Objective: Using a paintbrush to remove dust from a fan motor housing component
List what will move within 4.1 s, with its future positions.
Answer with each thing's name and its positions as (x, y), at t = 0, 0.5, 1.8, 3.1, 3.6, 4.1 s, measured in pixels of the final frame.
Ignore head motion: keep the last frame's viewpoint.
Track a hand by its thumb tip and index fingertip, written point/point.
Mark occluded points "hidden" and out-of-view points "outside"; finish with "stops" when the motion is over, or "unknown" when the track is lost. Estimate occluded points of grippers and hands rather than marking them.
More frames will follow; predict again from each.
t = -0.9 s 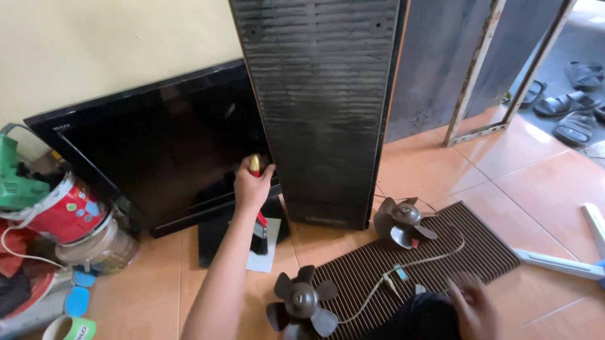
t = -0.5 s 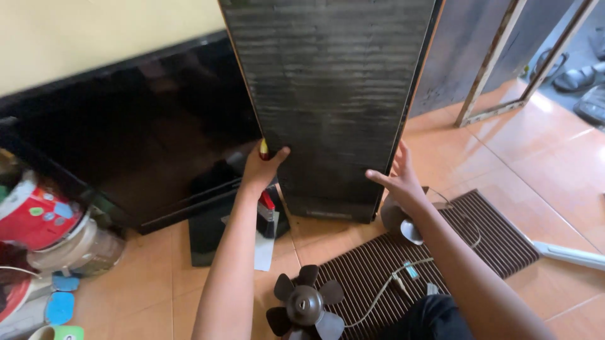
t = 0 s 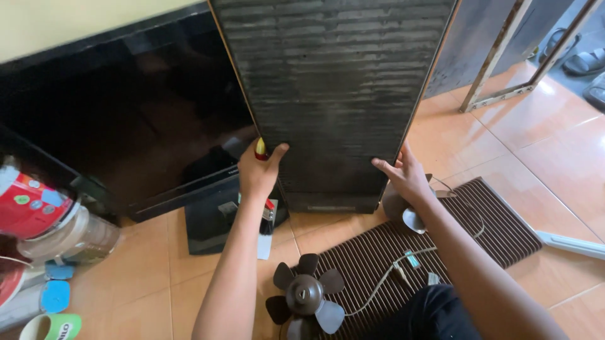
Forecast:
red-handled paintbrush: (268, 202) (264, 212) (353, 246) (235, 124) (251, 120) (267, 121)
tall black fan housing: (331, 96) (331, 99) (319, 75) (324, 66) (330, 71) (330, 71)
left hand: (292, 143)/(277, 144) (289, 153)/(271, 158) (359, 304)/(361, 287) (265, 183)/(242, 142) (266, 180)/(249, 135) (285, 178)/(265, 131)
right hand: (369, 163)/(386, 139) (373, 171)/(391, 147) (372, 227)/(375, 199) (398, 82)/(413, 55) (401, 84)/(415, 63) (403, 84)/(420, 64)

